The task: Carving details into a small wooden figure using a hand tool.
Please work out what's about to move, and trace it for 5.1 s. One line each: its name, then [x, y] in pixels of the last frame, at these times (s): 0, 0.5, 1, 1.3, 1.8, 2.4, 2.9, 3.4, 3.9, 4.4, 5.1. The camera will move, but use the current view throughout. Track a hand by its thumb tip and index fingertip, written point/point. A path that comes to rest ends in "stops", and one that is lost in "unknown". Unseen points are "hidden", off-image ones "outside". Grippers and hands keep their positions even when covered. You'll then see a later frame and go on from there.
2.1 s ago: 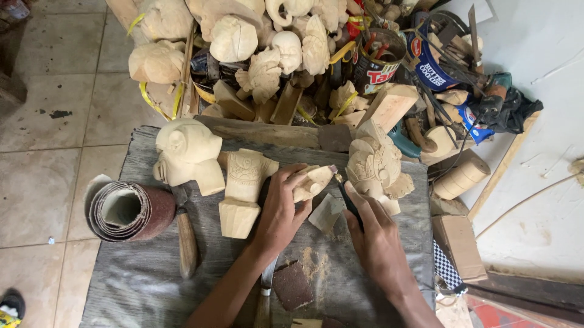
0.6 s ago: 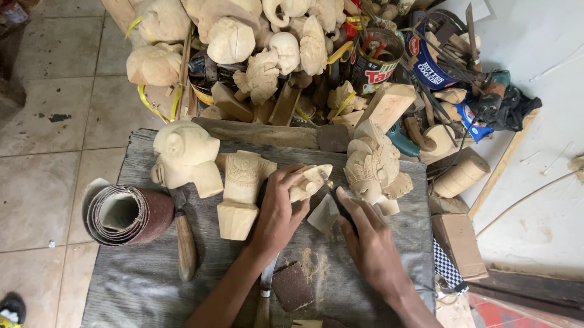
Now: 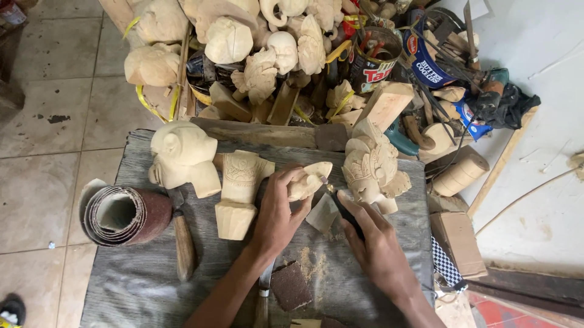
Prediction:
black rotary carving tool: [342, 208] [342, 214] [339, 219] [340, 218] [347, 214] [350, 215] [349, 213] [344, 212] stops
left hand: [312, 195]/[297, 169] [319, 194]/[301, 167] [316, 191]/[301, 165] [318, 194]/[297, 163] [319, 198]/[308, 173] [320, 203]/[303, 176] [322, 202]/[303, 179] [318, 194]/[302, 173] [318, 196]/[301, 174] [319, 197]/[306, 176] [319, 195]/[300, 172]
right hand: [342, 223]/[339, 194] [340, 228]/[338, 198] [335, 231]/[332, 201] [337, 232]/[335, 203] [342, 228]/[344, 202] [345, 228]/[353, 206] [348, 227]/[350, 202] [340, 223]/[342, 198] stops

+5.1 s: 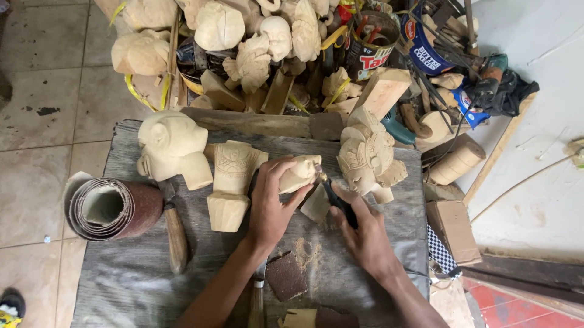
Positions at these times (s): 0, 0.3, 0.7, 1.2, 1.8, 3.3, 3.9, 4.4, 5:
black rotary carving tool: [338, 200] [331, 205] [327, 209] [331, 206] [349, 200] [333, 210] stops
left hand: [312, 185]/[292, 162] [309, 183]/[292, 159] [305, 180]/[291, 158] [310, 182]/[290, 157] [312, 185]/[284, 160] [286, 201]/[304, 160] [311, 213]/[306, 163] [315, 216]/[300, 162] [309, 210]/[304, 161]
right hand: [338, 215]/[337, 189] [328, 216]/[326, 191] [325, 220]/[323, 196] [329, 218]/[327, 190] [347, 213]/[351, 188] [328, 218]/[324, 193] [327, 217]/[321, 192] [329, 218]/[322, 192] [329, 218]/[317, 200]

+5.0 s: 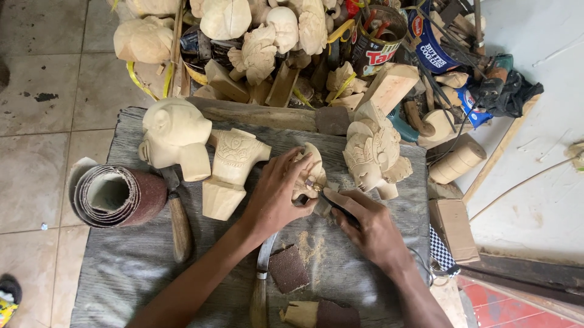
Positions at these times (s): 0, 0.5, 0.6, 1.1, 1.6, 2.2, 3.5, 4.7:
left hand: [314, 203]/[311, 154] [313, 204]/[311, 155] [314, 202]/[310, 155] [313, 203]/[309, 155] [313, 201]/[308, 153] [316, 202]/[317, 157] [303, 194]/[312, 155] [313, 200]/[305, 153]
right hand: [335, 212]/[324, 193] [336, 211]/[325, 192] [336, 215]/[323, 197] [338, 209]/[326, 191] [338, 213]/[325, 196] [337, 213]/[326, 197] [335, 213]/[329, 185] [331, 209]/[327, 181]

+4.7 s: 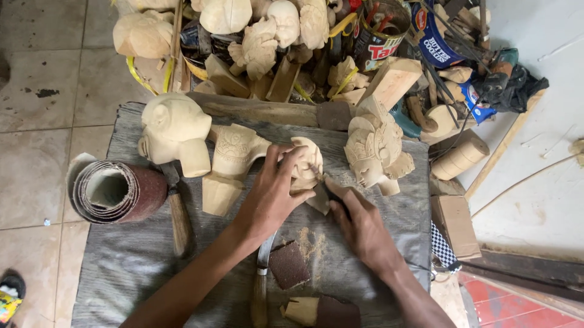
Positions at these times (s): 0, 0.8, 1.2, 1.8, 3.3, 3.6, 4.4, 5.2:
small carved wooden figure: [305, 165] [304, 164] [311, 168] [313, 169] [316, 170] [316, 171] [315, 170] [314, 167]
left hand: [314, 197]/[306, 149] [306, 194]/[309, 146] [306, 197]/[318, 146] [306, 188]/[307, 150] [307, 188]/[309, 152] [307, 187]/[310, 152] [312, 187]/[312, 157] [311, 183]/[310, 156]

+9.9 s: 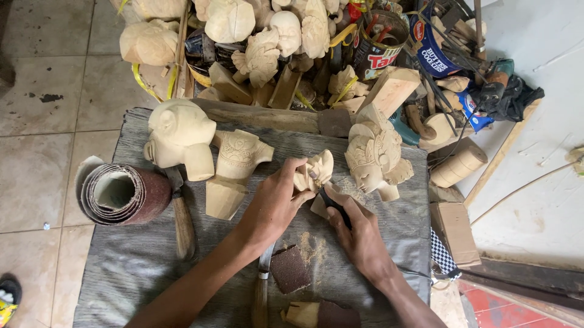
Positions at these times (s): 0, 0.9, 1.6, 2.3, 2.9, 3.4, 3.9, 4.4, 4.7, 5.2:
small carved wooden figure: [313, 171] [312, 171] [313, 172] [314, 172] [314, 172] [314, 172] [307, 159] [301, 136] [301, 141] [302, 162]
black rotary carving tool: [331, 201] [331, 203] [332, 201] [335, 200] [333, 201] [340, 198] [336, 172] [331, 148] [325, 164] [324, 179]
left hand: [314, 197]/[306, 163] [313, 195]/[304, 163] [313, 197]/[305, 163] [313, 197]/[306, 163] [313, 197]/[306, 163] [313, 196]/[306, 162] [305, 174]/[300, 138] [305, 156]/[288, 126] [303, 160]/[286, 119] [302, 181]/[293, 144]
right hand: [330, 211]/[328, 188] [329, 212]/[326, 189] [331, 212]/[330, 187] [335, 210]/[333, 186] [332, 211]/[330, 186] [338, 207]/[338, 183] [327, 185]/[332, 156] [324, 153]/[329, 136] [323, 174]/[317, 154] [323, 192]/[317, 170]

